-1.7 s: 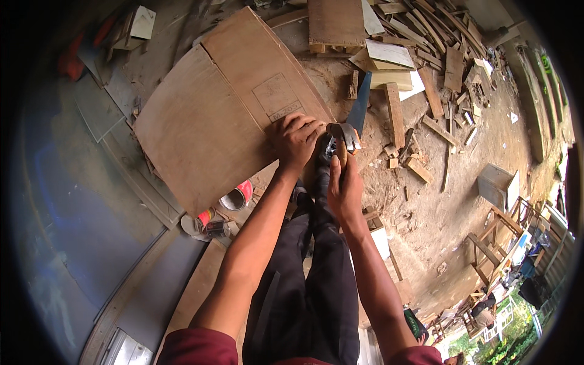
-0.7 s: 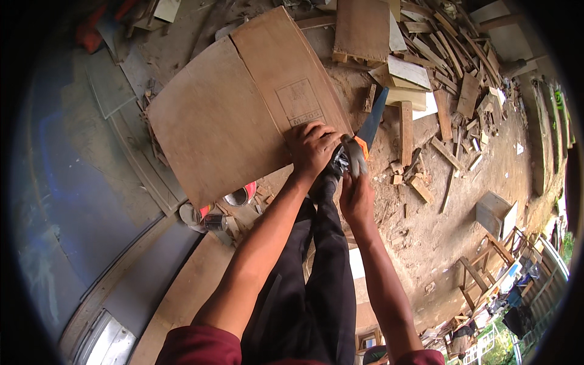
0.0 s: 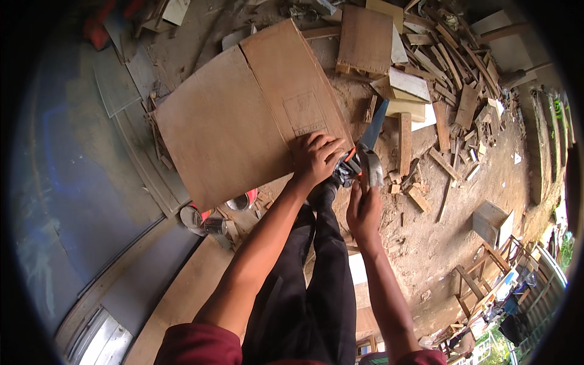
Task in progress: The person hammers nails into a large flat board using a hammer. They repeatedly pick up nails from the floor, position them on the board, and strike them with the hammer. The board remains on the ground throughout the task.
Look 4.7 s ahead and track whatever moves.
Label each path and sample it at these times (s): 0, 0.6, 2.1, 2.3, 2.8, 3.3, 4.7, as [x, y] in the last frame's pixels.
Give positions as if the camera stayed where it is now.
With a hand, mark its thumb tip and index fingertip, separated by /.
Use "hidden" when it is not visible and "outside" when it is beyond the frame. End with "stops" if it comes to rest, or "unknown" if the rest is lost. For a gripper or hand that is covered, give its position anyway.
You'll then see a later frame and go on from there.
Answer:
claw hammer with wooden handle: [367, 178] [372, 179] [351, 175] [355, 194] [369, 228] [365, 191] [350, 227]
left hand: [338, 151]/[341, 139] [327, 83]/[318, 58] unknown
right hand: [353, 185]/[361, 177] [363, 185]/[357, 184] [346, 183]/[342, 194] [341, 194]/[342, 197] [346, 197]/[344, 191] [350, 187]/[347, 182] [347, 222]/[343, 232]

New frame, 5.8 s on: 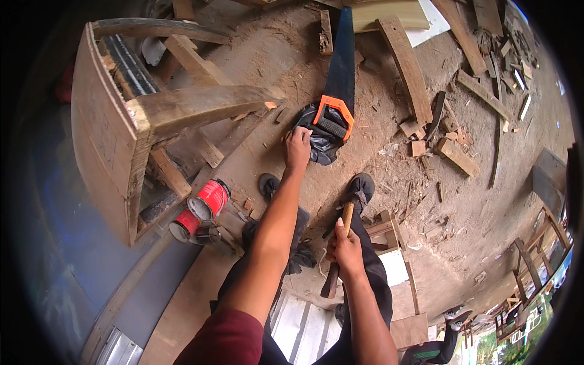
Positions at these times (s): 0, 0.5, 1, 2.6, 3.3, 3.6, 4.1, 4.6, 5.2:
claw hammer with wooden handle: [345, 226] [329, 233] [282, 256] [152, 217] [153, 200] [141, 201] [129, 211] [133, 213] [123, 216]
small metal nail: hidden [279, 229] [280, 268] [145, 171] [144, 162] [145, 162] [137, 167] hidden hidden
left hand: [308, 130]/[304, 131] [282, 227]/[282, 228] [279, 271]/[278, 267] [144, 173]/[141, 170] [149, 166]/[142, 164] [148, 167]/[141, 161] [139, 173]/[132, 161] [119, 121]/[101, 114] [120, 121]/[102, 116]
right hand: [340, 217]/[337, 235] [311, 227]/[314, 243] [268, 265]/[282, 274] [155, 252]/[202, 255] [148, 231]/[198, 227] [137, 234]/[188, 232] [133, 240]/[176, 256] [130, 249]/[176, 245] [125, 262]/[171, 258]

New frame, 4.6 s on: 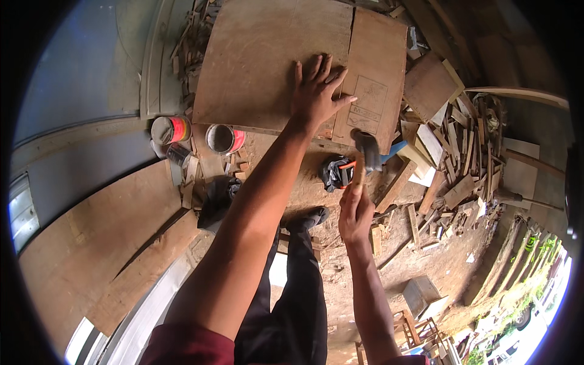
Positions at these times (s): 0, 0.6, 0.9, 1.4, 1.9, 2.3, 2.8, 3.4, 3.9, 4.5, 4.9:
claw hammer with wooden handle: [360, 168] [359, 164] [370, 169] [349, 162] [347, 164] [353, 171] [335, 236] [334, 237] [327, 233] [329, 231] [332, 232]
left hand: [355, 98]/[345, 67] [354, 98]/[344, 68] [356, 97]/[346, 67] [355, 100]/[346, 69] [355, 98]/[344, 67] [354, 95]/[344, 67] [321, 204]/[326, 186] [328, 162]/[328, 160] [326, 161]/[326, 160] [327, 160]/[324, 158] [334, 169]/[331, 169]
right hand: [356, 182]/[344, 191] [354, 186]/[344, 196] [358, 185]/[347, 195] [347, 181]/[344, 197] [347, 183]/[342, 195] [348, 181]/[342, 188] [335, 228]/[328, 238] [334, 232]/[326, 241] [326, 227]/[321, 238] [329, 224]/[322, 233] [332, 225]/[325, 233]

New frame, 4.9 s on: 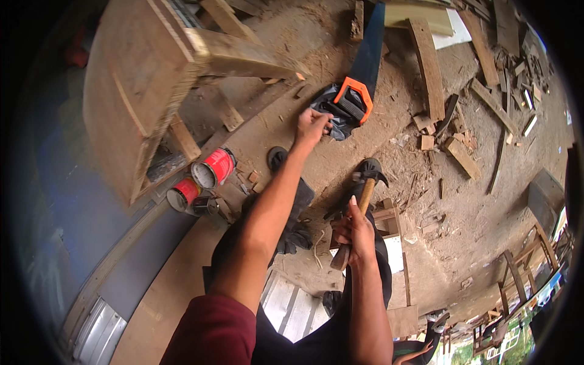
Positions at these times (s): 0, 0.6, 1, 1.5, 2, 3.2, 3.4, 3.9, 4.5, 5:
claw hammer with wooden handle: [361, 207] [404, 245] [435, 199] hidden [79, 24] outside outside outside stops
small metal nail: [330, 120] [264, 150] [120, 93] [82, 47] [88, 41] [111, 12] [117, 14] [118, 14] [116, 19] [114, 20]
left hand: [325, 113]/[322, 116] [252, 150]/[260, 146] [114, 103]/[131, 88] [77, 52]/[87, 47] [82, 48]/[93, 40] [111, 18]/[107, 18] [118, 15]/[115, 15] [118, 17]/[116, 15] [116, 21]/[115, 20] [116, 22]/[112, 20]
right hand: [354, 198]/[350, 215] [389, 241]/[392, 258] [412, 194]/[416, 220] unknown

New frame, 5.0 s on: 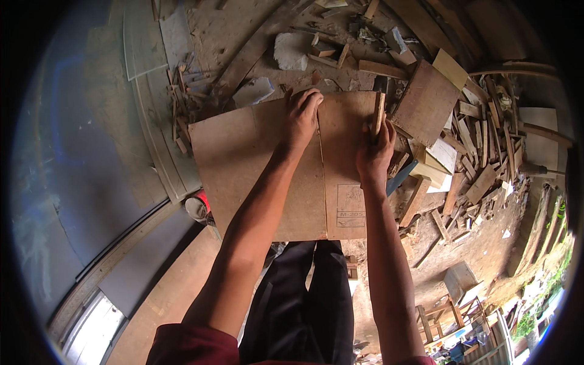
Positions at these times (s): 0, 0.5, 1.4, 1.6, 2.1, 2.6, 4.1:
claw hammer with wooden handle: [379, 117] [383, 118] [334, 75] [332, 78] [333, 78] [344, 123] [346, 122]
left hand: [320, 101]/[320, 94] [321, 100]/[321, 97] [323, 102]/[322, 97] [322, 101]/[321, 97] [321, 101]/[321, 97] [324, 100]/[320, 97] [326, 117]/[308, 92]
right hand: [368, 126]/[378, 114] [370, 128]/[379, 125] [330, 98]/[334, 95] [330, 100]/[333, 97] [329, 97]/[335, 95] [343, 139]/[352, 146] [347, 142]/[352, 135]

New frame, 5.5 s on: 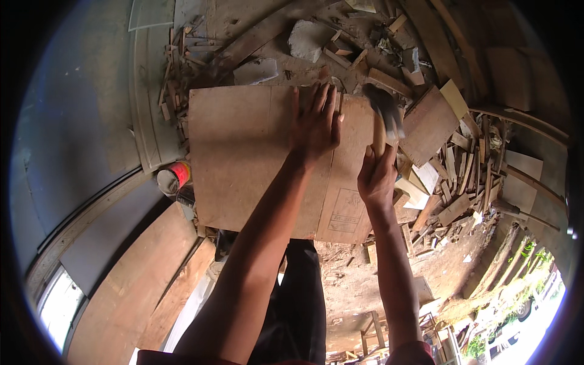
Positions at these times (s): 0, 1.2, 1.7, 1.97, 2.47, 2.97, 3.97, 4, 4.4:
claw hammer with wooden handle: [381, 132] [327, 275] [317, 266] [325, 270] [324, 267] [319, 259] [391, 212] [389, 209] [392, 193]
small metal nail: hidden hidden hidden hidden hidden [329, 219] [398, 107] stops
left hand: [339, 115]/[332, 87] [353, 234]/[355, 212] [322, 224]/[323, 218] [326, 192]/[326, 189] [322, 190]/[322, 189] [329, 222]/[330, 215] [397, 110]/[394, 102] stops
right hand: [366, 148]/[375, 143] [322, 272]/[316, 275] [315, 264]/[308, 267] [323, 267]/[317, 269] [320, 265]/[315, 267] [314, 259]/[310, 260] [382, 215]/[373, 217] [380, 212]/[371, 215] [382, 195]/[373, 198]

